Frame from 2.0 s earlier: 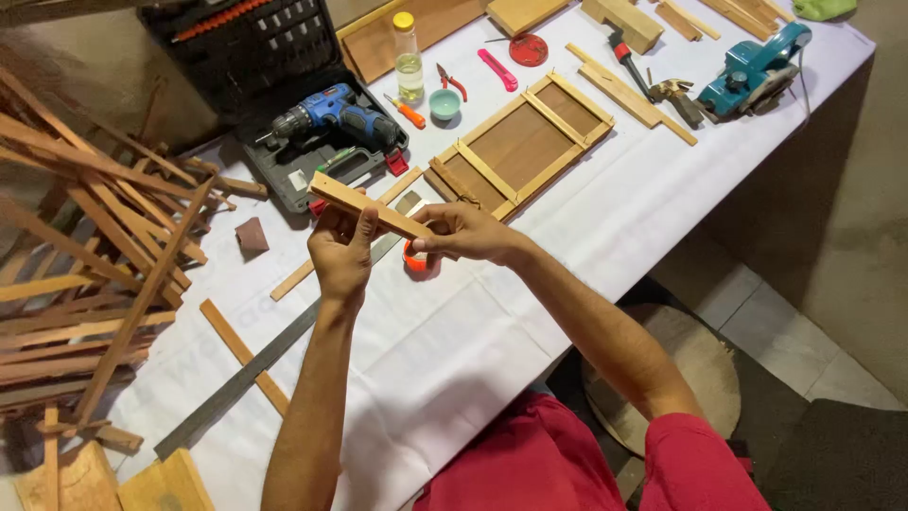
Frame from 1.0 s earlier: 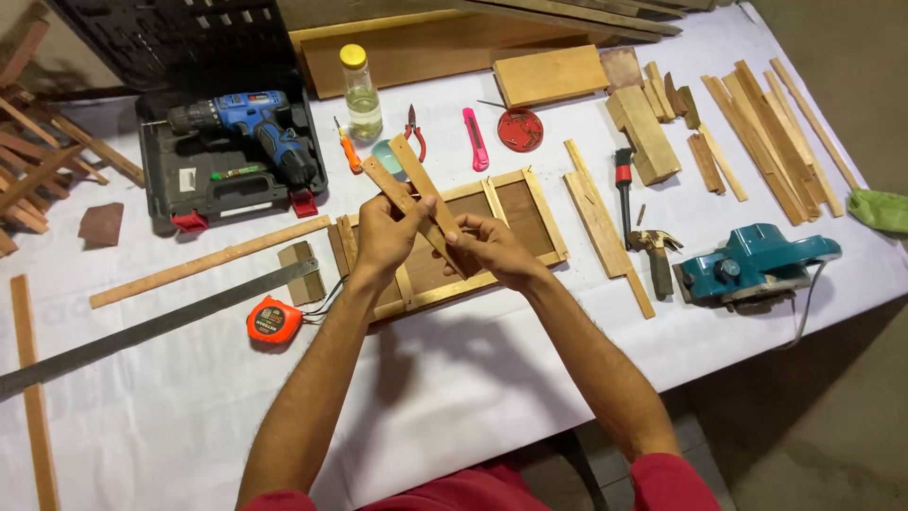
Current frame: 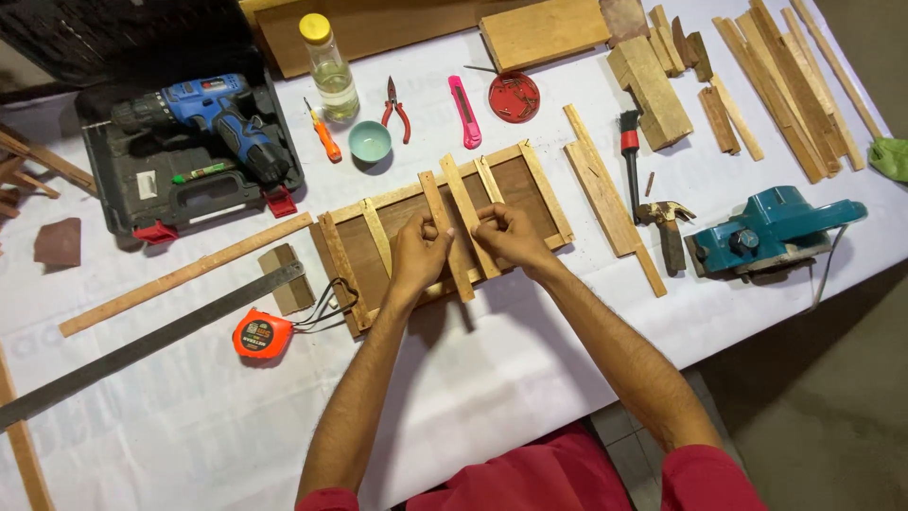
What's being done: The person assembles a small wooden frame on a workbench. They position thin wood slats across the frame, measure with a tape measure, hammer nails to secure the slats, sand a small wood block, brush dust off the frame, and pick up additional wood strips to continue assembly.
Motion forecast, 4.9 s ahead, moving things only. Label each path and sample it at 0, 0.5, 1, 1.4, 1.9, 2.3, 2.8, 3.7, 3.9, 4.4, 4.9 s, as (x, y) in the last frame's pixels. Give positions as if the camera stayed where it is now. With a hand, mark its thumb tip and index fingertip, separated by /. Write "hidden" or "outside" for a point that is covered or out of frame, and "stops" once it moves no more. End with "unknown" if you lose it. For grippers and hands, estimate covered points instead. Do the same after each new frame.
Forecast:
reddish wooden slat: (447, 236) (450, 238) (456, 253) (456, 273) (456, 273) (456, 273) (449, 269) (426, 259) (426, 259) (426, 257) (435, 266)
pale wooden slat: (470, 216) (472, 220) (476, 239) (474, 248) (475, 261) stops
left hand: (450, 231)/(440, 221) (456, 233)/(430, 215) (462, 247)/(433, 227) (449, 284)/(439, 264) (406, 291)/(404, 281) (413, 285)/(398, 266) (404, 265)/(390, 249) (443, 296)/(414, 243) (443, 297)/(414, 241) (443, 297)/(413, 240) (380, 308)/(347, 277)
right hand: (475, 227)/(474, 222) (476, 234)/(487, 230) (482, 248)/(488, 242) (484, 251)/(492, 247) (482, 261)/(490, 258) (477, 266)/(489, 262) (465, 281)/(446, 259) (443, 274)/(422, 260) (443, 276)/(423, 261) (443, 276)/(422, 262) (410, 289)/(375, 263)

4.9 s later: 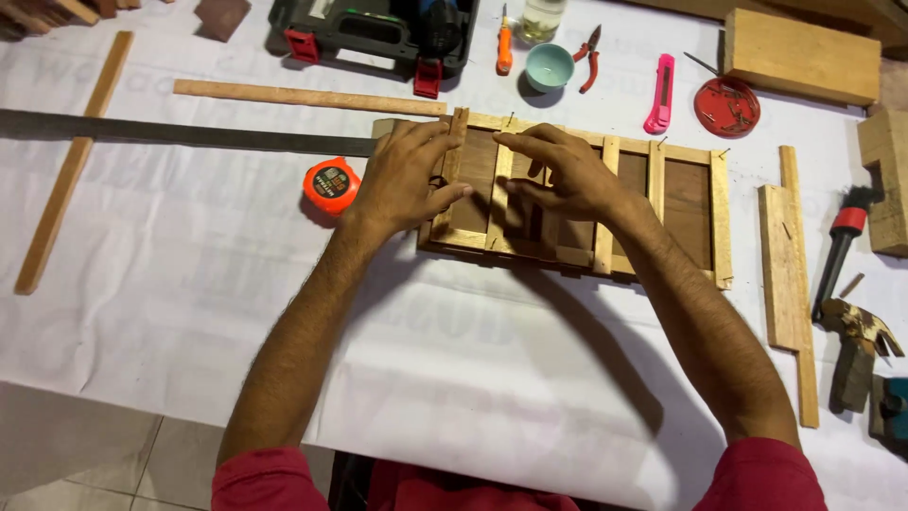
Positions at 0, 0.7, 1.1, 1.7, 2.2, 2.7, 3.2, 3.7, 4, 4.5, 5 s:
reddish wooden slat: (549, 213) (549, 213) (549, 213) (549, 213) (549, 213) (549, 213) (549, 213) (549, 213) (549, 213) (549, 213) (571, 187)
orange tape measure: (332, 186) (313, 172) (345, 160) (518, 193) (573, 200) (663, 221) (647, 138) (595, 124) (589, 126) stops
left hand: (470, 193)/(454, 139) (333, 196)/(281, 150) (373, 201)/(318, 118) (447, 213)/(466, 176) (532, 186)/(539, 185) (595, 159)/(583, 169) (507, 167)/(499, 139) (505, 168)/(506, 127) (503, 168)/(505, 130) (537, 191)/(540, 156) (563, 224)/(561, 174)
right hand: (513, 191)/(494, 137) (371, 213)/(373, 190) (387, 198)/(365, 161) (483, 223)/(509, 168) (534, 225)/(535, 154) (651, 213)/(626, 189) (629, 148)/(628, 143) (577, 130)/(584, 129) (571, 133)/(577, 132) stops

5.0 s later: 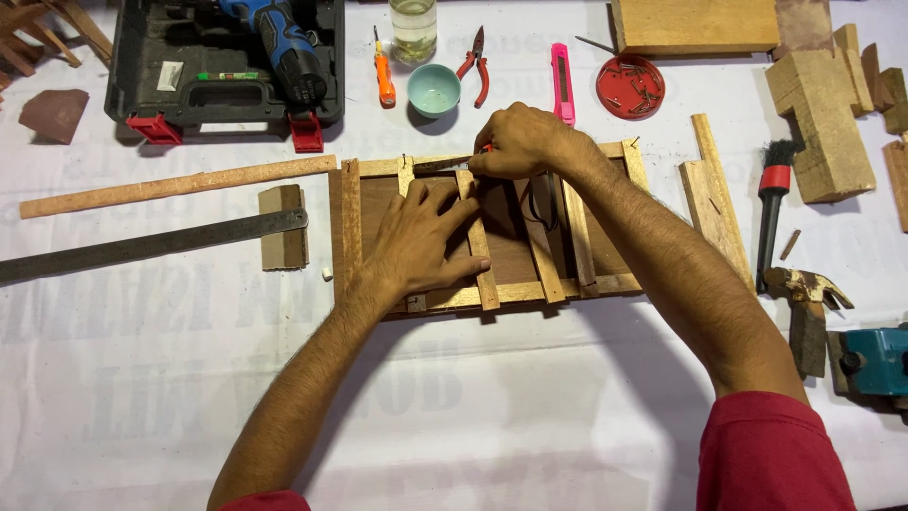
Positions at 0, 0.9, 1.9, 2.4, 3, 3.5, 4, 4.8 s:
reddish wooden slat: (477, 240) (474, 239) (468, 234) (468, 234) (468, 234) (468, 234) (468, 234) (455, 232)
orange tape measure: (494, 149) (492, 149) (569, 150) (390, 282) (177, 345) (226, 340) (217, 351) (217, 351)
left hand: (487, 266)/(473, 209) (477, 265)/(470, 204) (465, 246)/(457, 174) (364, 277)/(364, 227) (160, 353)/(152, 340) (195, 349)/(188, 328) (259, 279)/(245, 275) (450, 284)/(448, 216)
right hand: (477, 166)/(486, 157) (475, 165)/(485, 154) (519, 136)/(543, 115) (360, 293)/(349, 223) (167, 415)/(96, 325) (235, 408)/(191, 324) (286, 339)/(287, 267) (472, 266)/(473, 219)

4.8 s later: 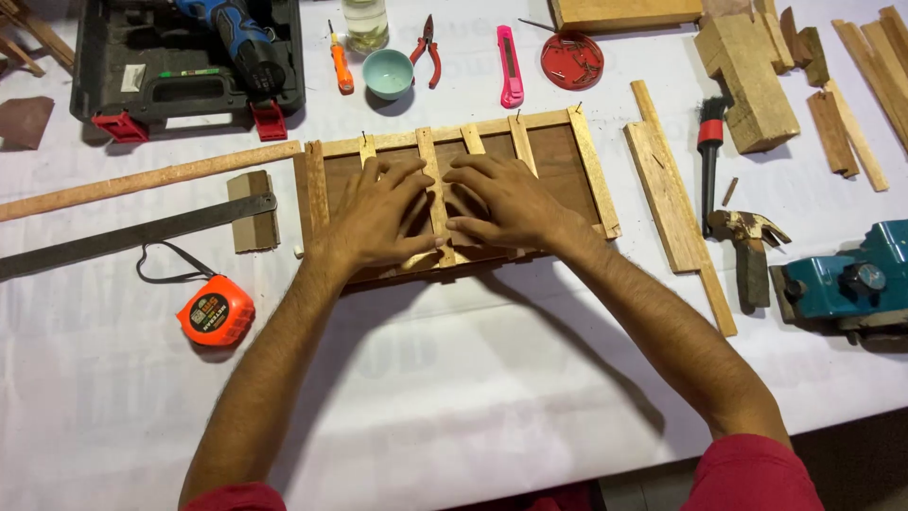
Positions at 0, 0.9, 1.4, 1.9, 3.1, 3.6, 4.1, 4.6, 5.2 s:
reddish wooden slat: (436, 196) (440, 216) (435, 187) (434, 200) (438, 198) (430, 201) stops
left hand: (435, 244)/(427, 181) (457, 248)/(446, 199) (511, 246)/(503, 206) (451, 286)/(437, 191) (445, 281)/(440, 192) (457, 270)/(433, 190) (552, 211)/(542, 181) (633, 186)/(633, 173) (637, 181)/(639, 177)
right hand: (454, 223)/(451, 180) (475, 240)/(479, 201) (552, 248)/(558, 214) (460, 210)/(456, 169) (451, 215)/(439, 170) (494, 227)/(490, 190) (698, 186)/(695, 181) (689, 192)/(694, 190) (667, 180)/(672, 184)

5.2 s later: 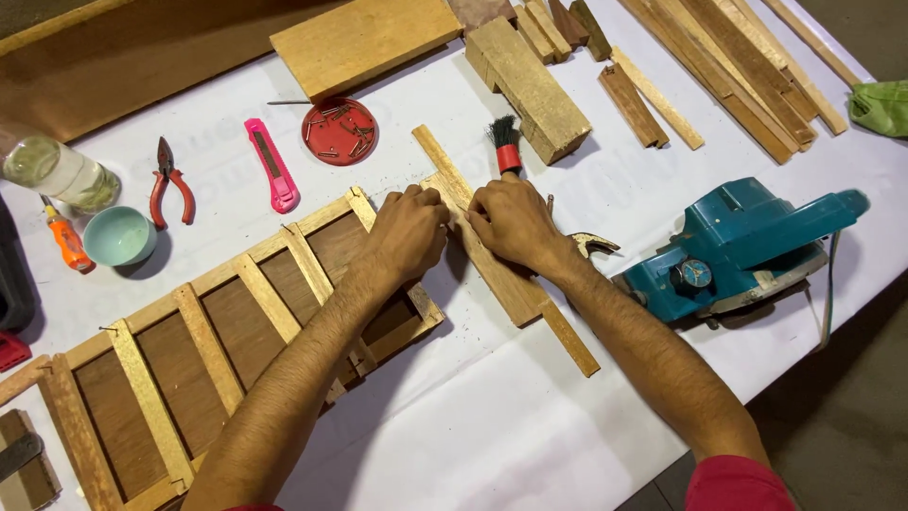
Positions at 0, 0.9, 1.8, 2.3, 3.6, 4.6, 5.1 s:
reddish wooden slat: (213, 355) (213, 355) (213, 355) (213, 355) (213, 355) (213, 355) (218, 384)
claw hammer: (589, 253) (583, 260) (370, 274) (291, 258) (301, 250) (292, 246) (280, 247)
small metal nail: (451, 216) (553, 273) (222, 391) (149, 334) (179, 310) (187, 309) (176, 318)
left hand: (439, 231)/(443, 223) (544, 272)/(536, 269) (235, 379)/(224, 381) (152, 332)/(155, 326) (181, 304)/(184, 301) (197, 305)/(192, 307) (234, 326)/(191, 333)
right hand: (471, 216)/(481, 215) (577, 301)/(614, 254) (354, 364)/(361, 322) (254, 333)/(264, 292) (266, 310)/(277, 269) (260, 303)/(270, 259) (255, 301)/(258, 260)

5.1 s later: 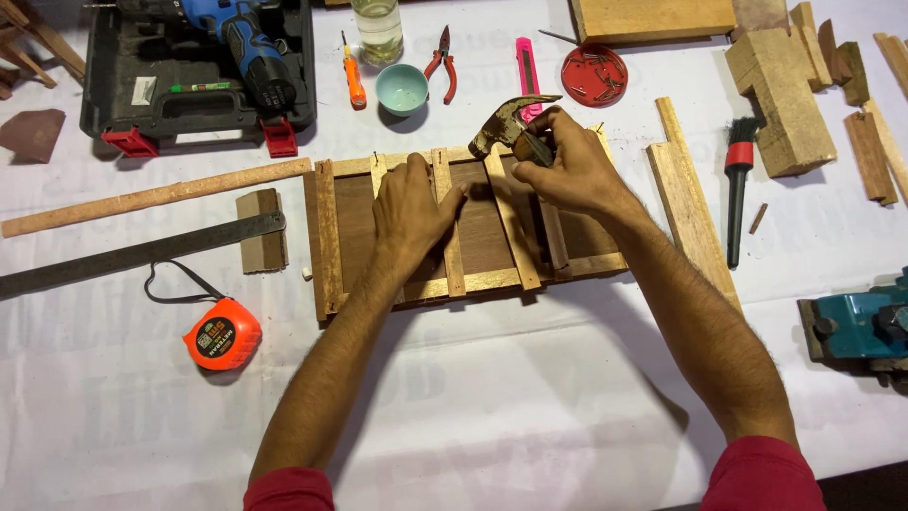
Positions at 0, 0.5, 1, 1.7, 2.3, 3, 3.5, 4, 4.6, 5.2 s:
reddish wooden slat: (448, 224) (452, 225) (449, 224) (451, 230) (452, 238) (454, 235) (455, 235) (453, 226) (428, 200) (428, 200)
claw hammer: (521, 141) (512, 136) (510, 135) (485, 102) (460, 119) (458, 90) (460, 99) (477, 120) (692, 178) (820, 268)
left hand: (464, 187)/(425, 179) (461, 191)/(433, 194) (457, 186)/(432, 192) (456, 184)/(432, 205) (451, 194)/(437, 198) (461, 192)/(437, 201) (462, 190)/(437, 202) (462, 186)/(436, 192) (583, 198)/(547, 171) (774, 273)/(751, 256)
right hand: (523, 166)/(534, 135) (513, 165)/(523, 130) (512, 163)/(521, 128) (482, 131)/(496, 97) (462, 143)/(478, 116) (456, 123)/(473, 93) (461, 128)/(478, 102) (477, 139)/(494, 120) (684, 200)/(701, 186) (805, 289)/(824, 275)

